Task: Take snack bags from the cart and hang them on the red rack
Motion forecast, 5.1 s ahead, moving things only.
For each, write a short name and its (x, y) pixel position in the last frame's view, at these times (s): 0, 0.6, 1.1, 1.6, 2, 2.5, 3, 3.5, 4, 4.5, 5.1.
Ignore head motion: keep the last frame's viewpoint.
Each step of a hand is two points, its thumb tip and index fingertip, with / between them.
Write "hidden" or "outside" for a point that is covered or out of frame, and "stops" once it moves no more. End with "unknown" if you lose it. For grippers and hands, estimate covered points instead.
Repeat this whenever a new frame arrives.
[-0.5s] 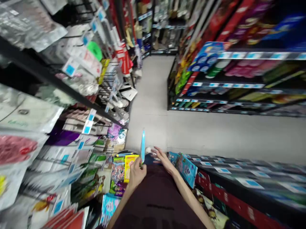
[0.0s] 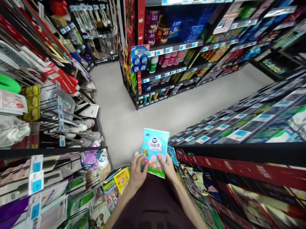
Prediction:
light blue cartoon snack bag: (154, 152) (159, 183) (171, 216) (180, 208) outside outside outside outside outside outside outside
left hand: (147, 166)/(146, 159) (158, 204)/(153, 190) outside outside/(162, 227) outside outside outside outside outside outside outside
right hand: (159, 156)/(158, 152) (174, 204)/(169, 187) outside/(182, 225) outside outside outside outside outside outside outside outside

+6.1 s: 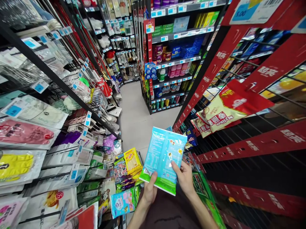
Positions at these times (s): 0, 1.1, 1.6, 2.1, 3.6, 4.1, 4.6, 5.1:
left hand: (155, 172)/(153, 161) (153, 174)/(150, 163) (151, 173)/(149, 163) (151, 172)/(149, 162) (150, 172)/(147, 163) (150, 172)/(146, 162) (151, 173)/(149, 164) (153, 172)/(150, 163)
right hand: (172, 163)/(170, 163) (185, 156)/(180, 152) (183, 155)/(179, 152) (182, 154)/(178, 151) (179, 154)/(175, 153) stops

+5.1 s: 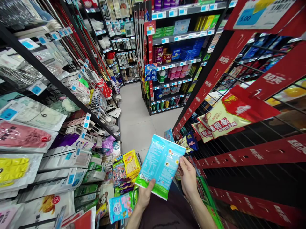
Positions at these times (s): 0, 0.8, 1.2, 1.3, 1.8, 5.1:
light blue cartoon snack bag: (160, 166) (159, 166) (155, 166) (155, 166) (153, 165) (162, 155)
right hand: (179, 159)/(176, 158) (178, 160)/(176, 156) (173, 161)/(175, 155) (172, 161)/(174, 155) (169, 160)/(171, 154) unknown

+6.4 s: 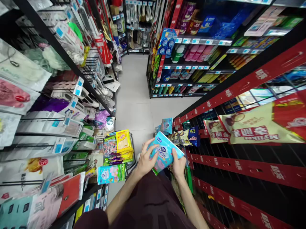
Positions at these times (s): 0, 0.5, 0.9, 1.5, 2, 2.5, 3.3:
light blue cartoon snack bag: (164, 153) (169, 160) (171, 158) (166, 137) (164, 128) (162, 126) (164, 125)
left hand: (157, 153)/(160, 146) (165, 153)/(176, 149) (173, 147)/(174, 145) (170, 127)/(167, 119) (166, 122)/(165, 120) (164, 120)/(165, 119) (169, 119)/(168, 118)
right hand: (173, 150)/(170, 155) (176, 155)/(170, 156) (177, 148)/(171, 149) (174, 132)/(171, 131) (178, 124)/(179, 124) (175, 121)/(178, 122) (171, 120)/(171, 120)

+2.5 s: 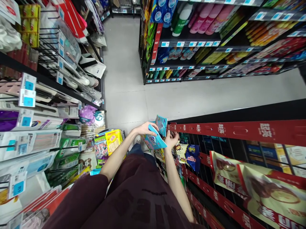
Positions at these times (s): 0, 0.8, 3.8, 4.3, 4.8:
light blue cartoon snack bag: (154, 138) (158, 134) (165, 130) stops
left hand: (157, 136)/(158, 131) (163, 131)/(162, 127) (123, 159)/(121, 157) (122, 149)/(112, 147) (122, 147)/(112, 147)
right hand: (170, 131)/(174, 130) (165, 131)/(166, 128) (153, 155)/(153, 153) (157, 168)/(156, 166) (155, 167)/(156, 165)

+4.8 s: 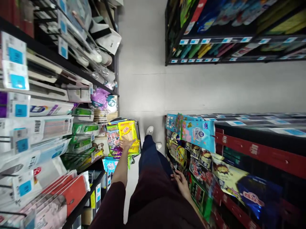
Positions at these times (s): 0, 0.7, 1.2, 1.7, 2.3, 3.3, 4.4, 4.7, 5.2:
yellow snack stick bag: (127, 132) (127, 132) (136, 147) (155, 183) (164, 202) (158, 217) outside outside outside
left hand: (135, 140)/(125, 138) (135, 143)/(121, 139) (148, 170)/(133, 160) unknown
right hand: (175, 175)/(175, 171) (173, 179)/(172, 175) (167, 195)/(166, 188) (160, 226)/(163, 217) outside outside outside outside unknown

